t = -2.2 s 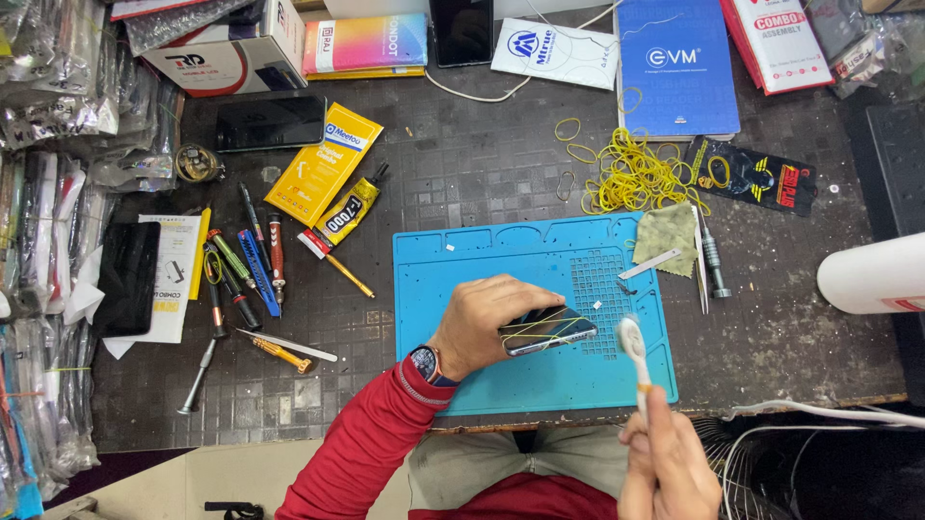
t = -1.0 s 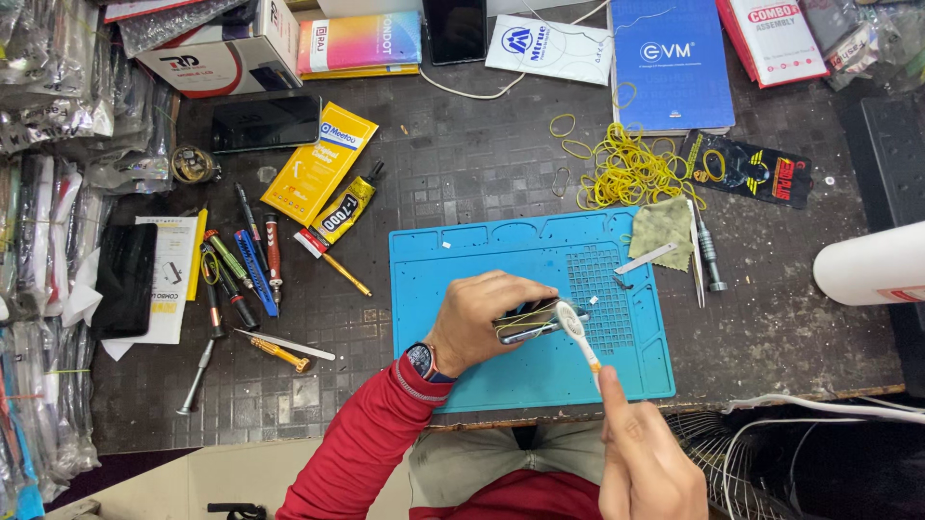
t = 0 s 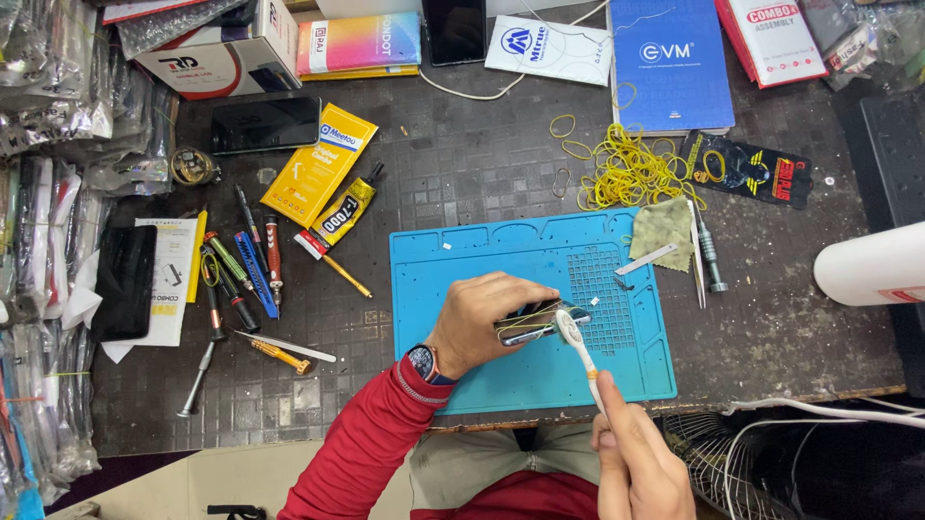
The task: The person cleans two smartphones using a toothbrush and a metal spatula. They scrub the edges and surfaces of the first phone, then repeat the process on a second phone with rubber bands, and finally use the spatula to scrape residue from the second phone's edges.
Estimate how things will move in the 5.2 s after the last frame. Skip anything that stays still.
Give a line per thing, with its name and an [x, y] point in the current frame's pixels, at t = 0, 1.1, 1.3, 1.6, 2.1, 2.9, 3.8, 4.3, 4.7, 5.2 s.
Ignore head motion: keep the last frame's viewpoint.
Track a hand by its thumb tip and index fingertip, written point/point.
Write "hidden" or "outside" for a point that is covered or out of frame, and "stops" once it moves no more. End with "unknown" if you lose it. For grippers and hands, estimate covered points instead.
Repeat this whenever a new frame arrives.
white and orange toothbrush: [594, 376] [590, 373] [586, 379] [621, 389] [590, 374] [611, 368] [598, 362] [590, 388] [612, 364] [593, 374]
right hand: [609, 432]/[606, 371] [607, 430]/[602, 370] [600, 429]/[600, 373] [622, 424]/[637, 382] [603, 427]/[601, 373] [633, 424]/[624, 366] [617, 420]/[608, 361] [612, 444]/[602, 385] [636, 427]/[625, 367] [614, 433]/[606, 371]

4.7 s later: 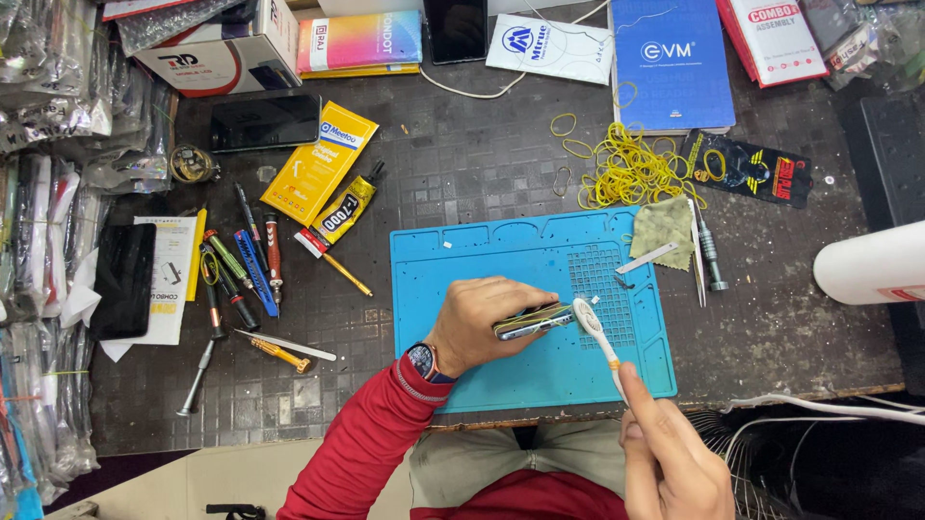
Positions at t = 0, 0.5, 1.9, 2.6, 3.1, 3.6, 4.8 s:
smartphone wrapped in rubber bands: [533, 322] [537, 323] [504, 272] [423, 284] [461, 286] stops
white and orange toothbrush: [616, 365] [597, 375] [620, 360] [536, 377] [536, 381] [516, 396] [528, 388]
left hand: [545, 323]/[552, 299] [546, 325]/[556, 299] [528, 298]/[508, 242] [362, 279]/[449, 263] [420, 264]/[490, 238] [422, 268]/[491, 240] [426, 268]/[491, 241]
right hand: [639, 429]/[629, 368] [618, 434]/[610, 372] [615, 412]/[650, 352] [540, 416]/[544, 369] [547, 412]/[549, 369] [531, 429]/[528, 384] [541, 418]/[540, 377]

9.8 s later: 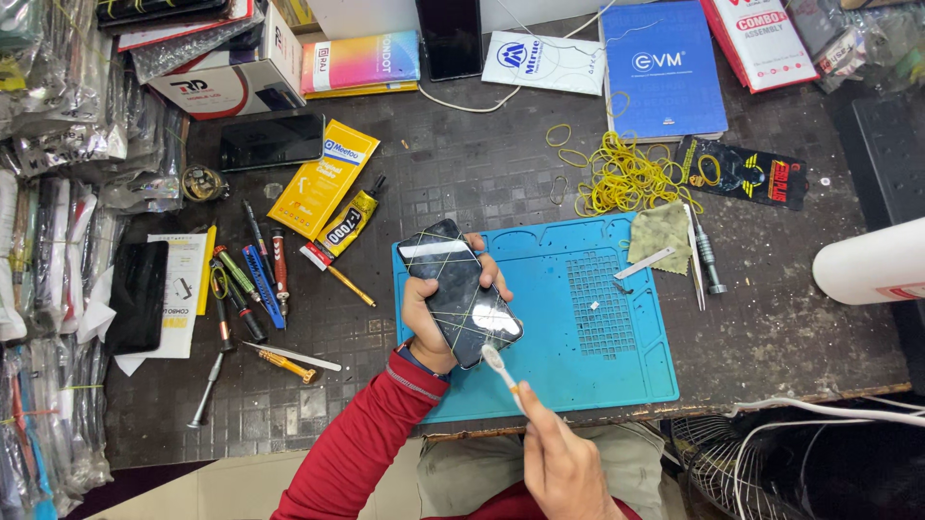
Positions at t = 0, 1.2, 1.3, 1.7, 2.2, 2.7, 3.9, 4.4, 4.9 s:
white and orange toothbrush: [516, 390] [523, 383] [522, 387] [514, 395] [511, 395] [510, 397] [536, 391] [516, 399] [542, 388]
right hand: [529, 429]/[526, 383] [534, 424]/[534, 380] [534, 423]/[535, 379] [529, 427]/[527, 385] [528, 429]/[523, 387] [526, 431]/[522, 387] [550, 422]/[548, 382] [533, 430]/[528, 387] [558, 424]/[554, 381]

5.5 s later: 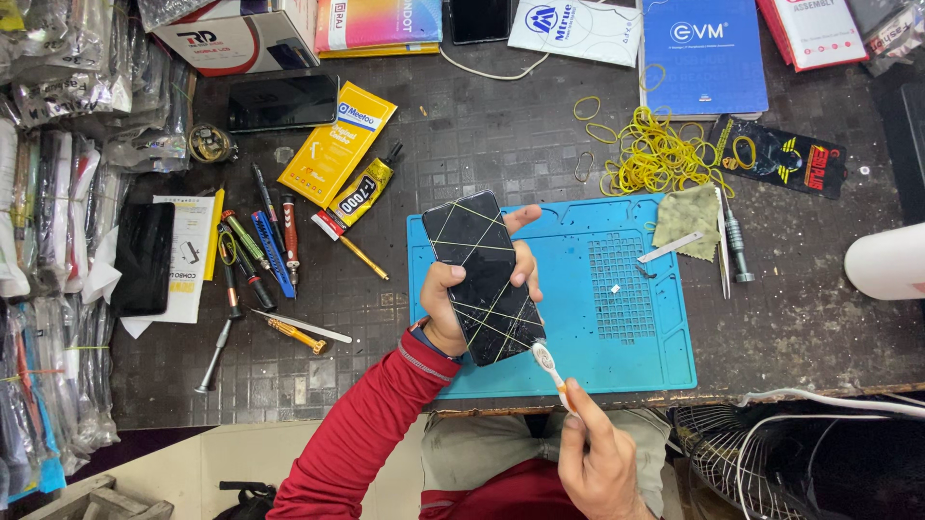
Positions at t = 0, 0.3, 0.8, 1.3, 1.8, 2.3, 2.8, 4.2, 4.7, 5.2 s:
white and orange toothbrush: [562, 389] [527, 393] [537, 388] [545, 385] [537, 386] [527, 385] [550, 382] [529, 392] [540, 386] [544, 383]
left hand: [461, 272]/[535, 210] [462, 277]/[542, 217] [451, 260]/[521, 224] [454, 263]/[512, 227] [456, 264]/[513, 230] [456, 263]/[511, 231] stops
right hand: [571, 417]/[578, 382] [546, 423]/[542, 386] [550, 418]/[550, 379] [559, 416]/[559, 377] [550, 416]/[548, 376] [544, 419]/[540, 378] [561, 416]/[563, 374] [544, 421]/[541, 383] [552, 417]/[552, 379] [556, 416]/[557, 376]

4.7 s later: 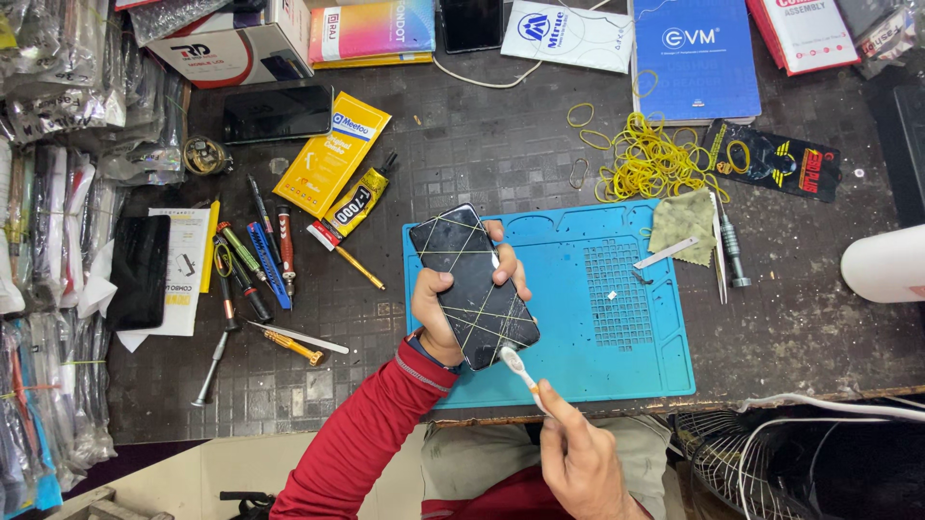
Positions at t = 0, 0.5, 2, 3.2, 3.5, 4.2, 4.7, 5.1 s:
smartphone wrapped in rubber bands: [474, 286] [472, 287] [460, 279] [463, 278] [463, 277] [522, 327] [542, 344] [541, 344]
white and orange toothbrush: [536, 390] [540, 387] [573, 381] [552, 387] [520, 401] [576, 380] [553, 407] [553, 408]
left hand: [448, 278]/[498, 235] [446, 280]/[497, 236] [432, 272]/[488, 221] [447, 278]/[506, 208] [449, 275]/[502, 211] [507, 366]/[566, 274] [523, 377]/[587, 313] [526, 374]/[587, 314]
right hand: [548, 421]/[547, 383] [552, 420]/[552, 380] [582, 416]/[585, 376] [563, 420]/[562, 380] [541, 429]/[534, 389] [583, 408]/[591, 372] [573, 432]/[572, 395] [575, 436]/[570, 396]

